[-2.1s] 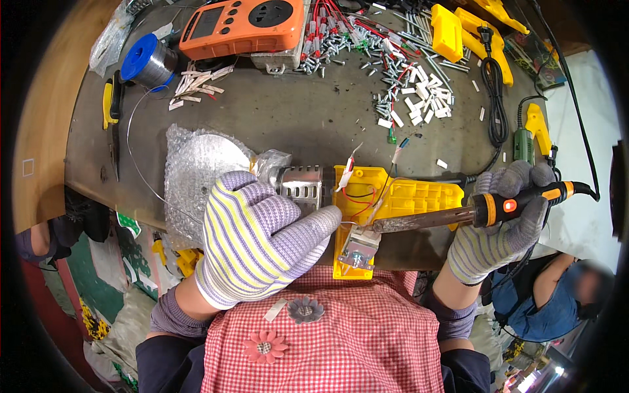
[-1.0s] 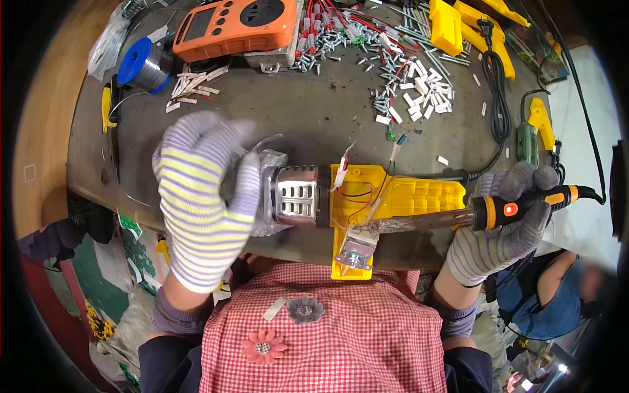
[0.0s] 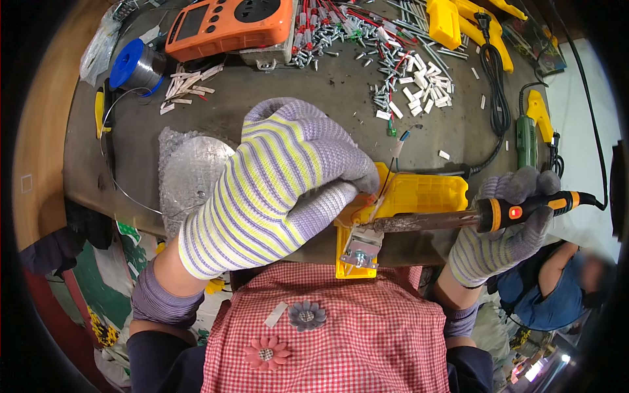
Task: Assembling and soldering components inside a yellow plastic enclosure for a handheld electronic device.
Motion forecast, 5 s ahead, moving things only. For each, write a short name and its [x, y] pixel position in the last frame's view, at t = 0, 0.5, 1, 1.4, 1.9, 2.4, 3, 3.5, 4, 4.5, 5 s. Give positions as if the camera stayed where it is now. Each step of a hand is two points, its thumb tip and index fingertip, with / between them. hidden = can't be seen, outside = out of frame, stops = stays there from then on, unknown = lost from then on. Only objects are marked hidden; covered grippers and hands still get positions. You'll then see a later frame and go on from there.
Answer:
black and orange soldering iron: [494, 213] [504, 226] [494, 231] [497, 238] [491, 240] [492, 239] [491, 241] [489, 235] [483, 230] [484, 234] [484, 237]
strand of solder wire: [133, 199] [133, 199] [133, 199] [133, 199] [133, 199] [133, 199] [133, 199] [133, 199] [278, 144] [156, 184] [169, 195]
left hand: [339, 190]/[353, 184] [340, 227]/[352, 213] [343, 230]/[348, 217] [334, 232]/[349, 224] [330, 235]/[352, 229] [331, 236]/[352, 229] [334, 236]/[352, 228] [284, 187]/[296, 141] [255, 160]/[256, 148] [330, 242]/[348, 233] [328, 248]/[354, 226]
right hand: [549, 213]/[546, 176] [558, 226]/[553, 186] [550, 243]/[549, 194] [548, 240]/[543, 206] [543, 240]/[539, 210] [542, 240]/[537, 207] [541, 240]/[538, 206] [535, 239]/[533, 208] [529, 231]/[530, 200] [534, 238]/[533, 203] [532, 245]/[534, 204]

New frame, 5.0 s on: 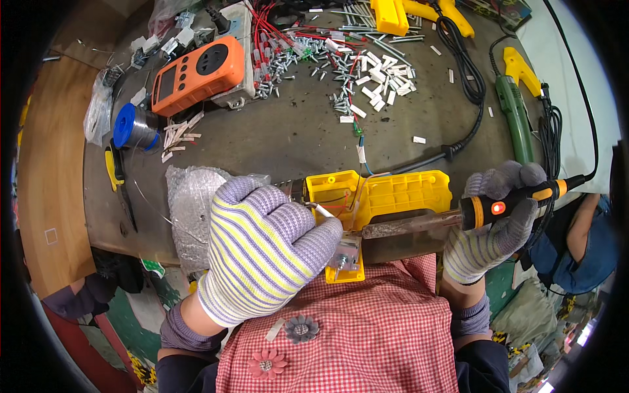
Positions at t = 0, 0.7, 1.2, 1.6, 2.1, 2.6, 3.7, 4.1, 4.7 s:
black and orange soldering iron: [478, 212] [476, 212] [477, 209] [491, 207] [479, 207] [485, 201] [491, 185] [551, 131] outside
strand of solder wire: [172, 224] [194, 225] stops
left hand: [316, 252]/[332, 227] [367, 160]/[378, 145] [340, 207]/[362, 162] [346, 217]/[372, 174] [345, 217]/[375, 173] [347, 215]/[377, 174] [352, 219]/[375, 183] [351, 220]/[375, 188] [358, 221]/[381, 189]
right hand: [532, 206]/[526, 162] [529, 207]/[523, 163] [533, 199]/[525, 162] [544, 197]/[534, 160] [535, 196]/[528, 158] [538, 190]/[528, 156] [531, 168]/[517, 144] [581, 145]/[574, 123] outside

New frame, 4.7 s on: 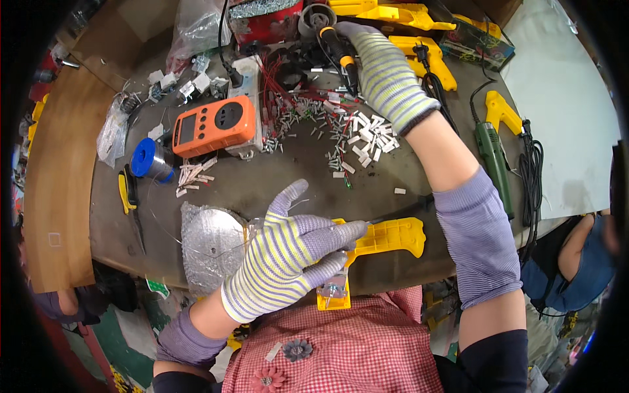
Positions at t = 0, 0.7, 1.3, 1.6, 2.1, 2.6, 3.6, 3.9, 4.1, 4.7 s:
yellow-handled heating tool with bubble-wrapped plate: [371, 240] [371, 240] [371, 240] [319, 237] [321, 237] [320, 235] [333, 234] [337, 232] [335, 233] [341, 234]
left hand: [341, 260]/[359, 233] [335, 260]/[356, 224] [334, 289]/[349, 262] [332, 302]/[352, 293] [334, 302]/[352, 296] [333, 302]/[349, 298] [314, 260]/[321, 249] [319, 266]/[328, 255] [315, 256]/[322, 243] [320, 266]/[332, 243]
right hand: [351, 53]/[339, 32] [361, 242]/[343, 204] [363, 245]/[346, 221] [350, 259]/[345, 245] [352, 262]/[347, 250] [343, 266]/[340, 254] [334, 302]/[334, 278] stops

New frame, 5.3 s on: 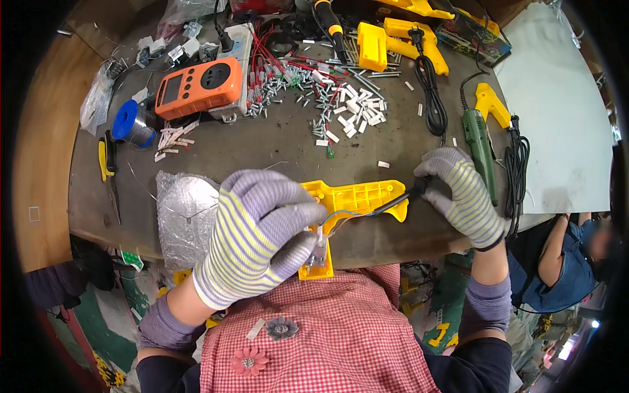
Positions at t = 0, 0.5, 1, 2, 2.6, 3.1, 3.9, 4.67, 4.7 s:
yellow-handled heating tool with bubble-wrapped plate: [324, 199] [291, 206] [292, 206] [295, 202] [291, 200] [293, 202] [288, 204] [325, 186] [323, 183]
black power cord with plug: [432, 100] [423, 106] [428, 106] outside [306, 40] [312, 38] [312, 15] stops
left hand: [308, 238]/[311, 215] [304, 277]/[314, 269] [300, 265]/[314, 259] [312, 276]/[319, 258] [295, 254]/[289, 252] [288, 262]/[300, 246] [287, 264]/[298, 244] [262, 295]/[262, 280] [249, 296]/[250, 283]
right hand: [433, 190]/[426, 174] [427, 199]/[418, 177] [424, 45]/[437, 34] [215, 67]/[218, 53] [190, 80]/[182, 72] [197, 78]/[191, 72] [196, 81]/[199, 69] [334, 255]/[334, 241] [332, 251]/[330, 237]

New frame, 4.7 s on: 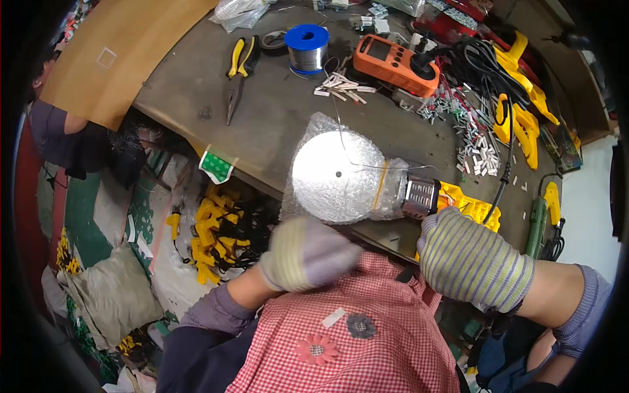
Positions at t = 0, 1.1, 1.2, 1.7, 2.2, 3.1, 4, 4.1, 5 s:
yellow-handled heating tool with bubble-wrapped plate: [439, 198] [446, 201] [442, 202] [432, 200] [432, 200] [440, 200] [421, 197] [427, 205] [458, 212]
black power cord with plug: [484, 67] [484, 67] [484, 67] [484, 67] [484, 67] [484, 67] [533, 180] [526, 235] [523, 228]
green sticker sheet: [216, 167] [284, 207] [300, 223] [302, 224] [304, 225] [312, 240] stops
left hand: [336, 263]/[350, 251] [307, 226]/[311, 221] [325, 246]/[326, 238] [326, 258]/[325, 242] [325, 256]/[326, 237] [397, 211]/[442, 204] [392, 213]/[439, 203] [383, 216]/[432, 207] [429, 237]/[446, 225]
right hand: [430, 254]/[431, 243] [357, 210]/[344, 156] [355, 197]/[340, 146] [335, 258]/[334, 244] [338, 248]/[343, 239] [425, 275]/[431, 256] [528, 38]/[514, 4] [579, 109]/[578, 88] [478, 261]/[480, 248]

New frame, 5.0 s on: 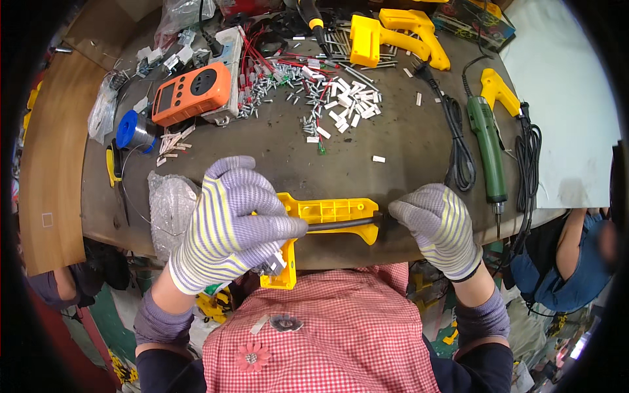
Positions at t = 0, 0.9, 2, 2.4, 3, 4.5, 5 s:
yellow-handled heating tool with bubble-wrapped plate: [295, 209] [290, 211] [290, 213] [278, 208] [253, 217] [252, 217] [257, 213]
left hand: [287, 245]/[296, 226] [279, 232]/[293, 216] [264, 213]/[276, 191] [242, 218]/[241, 199] [277, 277]/[272, 247] [260, 277]/[249, 256] [280, 298]/[259, 243]
right hand: [405, 223]/[395, 209] [389, 228]/[388, 211] [328, 212]/[331, 195] [329, 205]/[328, 181] [302, 238]/[293, 213] [281, 263]/[268, 244] [290, 268]/[270, 247]

